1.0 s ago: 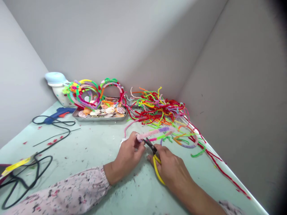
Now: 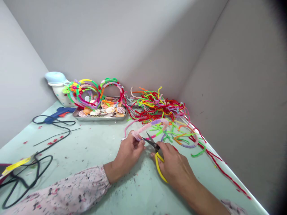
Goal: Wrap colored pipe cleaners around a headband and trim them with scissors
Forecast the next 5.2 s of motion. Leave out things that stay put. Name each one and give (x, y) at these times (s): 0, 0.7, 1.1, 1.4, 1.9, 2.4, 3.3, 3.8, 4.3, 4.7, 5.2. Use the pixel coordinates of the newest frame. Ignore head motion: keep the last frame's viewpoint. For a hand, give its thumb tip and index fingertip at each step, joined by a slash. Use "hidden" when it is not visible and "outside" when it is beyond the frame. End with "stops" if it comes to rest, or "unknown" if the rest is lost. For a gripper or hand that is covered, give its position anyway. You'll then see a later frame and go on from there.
yellow-handled scissors: (158, 152) (153, 155) (153, 156) (153, 156) (155, 153) (176, 140) (174, 140) (173, 142) (173, 141) (172, 141) (174, 140)
pastel pipe-cleaner-wrapped headband: (151, 128) (153, 133) (153, 133) (153, 133) (139, 123) (146, 130) (149, 133) (149, 133) (151, 131) stops
left hand: (144, 141)/(142, 141) (144, 145)/(142, 144) (143, 143)/(141, 144) (143, 143)/(141, 144) (141, 138)/(138, 139) (144, 145)/(142, 143) (143, 145)/(141, 141) (142, 146)/(141, 141) (143, 146)/(142, 141) (145, 143)/(143, 141) (142, 141)/(141, 139)
right hand: (156, 153)/(157, 146) (152, 156)/(153, 147) (151, 156)/(152, 148) (151, 156)/(152, 149) (150, 154)/(151, 151) (164, 137)/(168, 134) (159, 141)/(167, 135) (160, 142)/(166, 136) (160, 141)/(166, 136) (159, 142)/(165, 137) (162, 140)/(168, 134)

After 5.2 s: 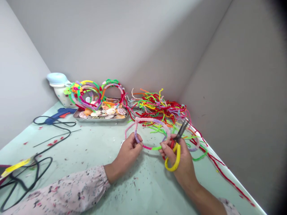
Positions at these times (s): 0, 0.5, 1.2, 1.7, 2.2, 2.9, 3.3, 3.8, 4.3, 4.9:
yellow-handled scissors: (176, 144) (175, 145) (175, 145) (172, 146) (176, 144) (177, 142) (173, 142) (174, 141) (170, 144) (169, 143)
pastel pipe-cleaner-wrapped headband: (153, 134) (152, 133) (152, 132) (153, 133) (152, 132) (152, 132) (151, 133) (149, 137) (147, 137) (147, 137)
left hand: (143, 144)/(142, 142) (145, 143)/(144, 142) (146, 145)/(145, 143) (151, 150)/(149, 149) (148, 145)/(146, 148) (146, 144)/(144, 149) (152, 150)/(150, 150) (154, 156)/(153, 151) (156, 152)/(154, 151) (155, 152)/(153, 152)
right hand: (163, 143)/(169, 137) (163, 144)/(169, 138) (161, 144)/(167, 138) (159, 146)/(163, 140) (163, 143)/(169, 138) (165, 141)/(170, 135) (162, 142)/(167, 137) (163, 141)/(167, 135) (159, 146)/(164, 138) (158, 146)/(162, 137)

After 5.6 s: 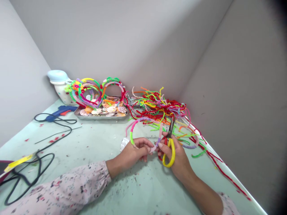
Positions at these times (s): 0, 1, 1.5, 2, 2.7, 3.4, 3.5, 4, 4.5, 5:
yellow-handled scissors: (170, 140) (169, 140) (171, 140) (175, 137) (174, 138) (175, 141) (176, 141) (179, 141) (176, 139) (177, 139)
pastel pipe-cleaner-wrapped headband: (146, 134) (146, 136) (147, 136) (154, 132) stops
left hand: (153, 150)/(153, 148) (152, 150)/(153, 149) (153, 150)/(155, 150) (147, 138)/(149, 142) (150, 139)/(147, 143) (150, 143)/(149, 143) (149, 144)/(149, 142) (147, 144)/(148, 141) (150, 140)/(146, 135) (148, 138)/(145, 135)
right hand: (159, 142)/(162, 135) (158, 142)/(162, 135) (159, 141)/(164, 135) (167, 136)/(169, 133) (164, 138)/(169, 133) (164, 142)/(169, 133) (163, 142)/(170, 134) (167, 139)/(173, 134) (166, 138)/(170, 131) (166, 140)/(169, 133)

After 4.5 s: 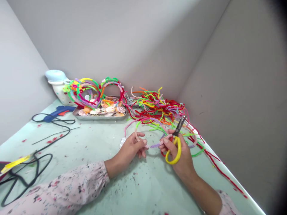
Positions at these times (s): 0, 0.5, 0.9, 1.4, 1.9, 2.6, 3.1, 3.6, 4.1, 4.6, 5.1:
yellow-handled scissors: (175, 139) (175, 139) (176, 139) (172, 142) (160, 155) (157, 149) (157, 151) (157, 149) stops
pastel pipe-cleaner-wrapped headband: (152, 132) (153, 132) (154, 133) (154, 136) (145, 129) (145, 127) (144, 128) (139, 126) stops
left hand: (148, 140)/(145, 135) (147, 138)/(144, 135) (147, 138)/(140, 130) (153, 149)/(154, 143) (144, 138)/(146, 132) (143, 137)/(145, 132) stops
right hand: (164, 138)/(168, 131) (164, 140)/(168, 133) (166, 138)/(169, 133) (161, 142)/(165, 134) (151, 159)/(154, 142) (153, 151)/(155, 138) (151, 154)/(154, 140) (152, 153)/(155, 139) stops

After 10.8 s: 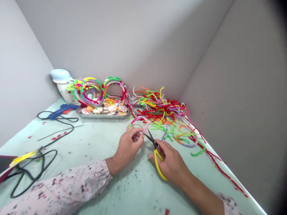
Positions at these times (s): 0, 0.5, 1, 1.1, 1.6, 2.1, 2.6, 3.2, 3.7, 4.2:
yellow-handled scissors: (156, 149) (156, 150) (158, 149) (160, 148) (164, 145) (166, 143) stops
pastel pipe-cleaner-wrapped headband: (140, 126) (140, 126) (140, 126) (140, 127) (146, 133) (146, 136) stops
left hand: (142, 135)/(145, 131) (142, 134)/(145, 131) (143, 135)/(145, 132) (144, 137)/(146, 133) (149, 145)/(152, 141) (151, 152)/(155, 146) (149, 148)/(153, 142) (152, 151)/(156, 147) stops
right hand: (152, 153)/(154, 141) (151, 154)/(154, 141) (152, 152)/(154, 141) (154, 150)/(156, 140) (157, 145)/(159, 135) (159, 147)/(160, 135) stops

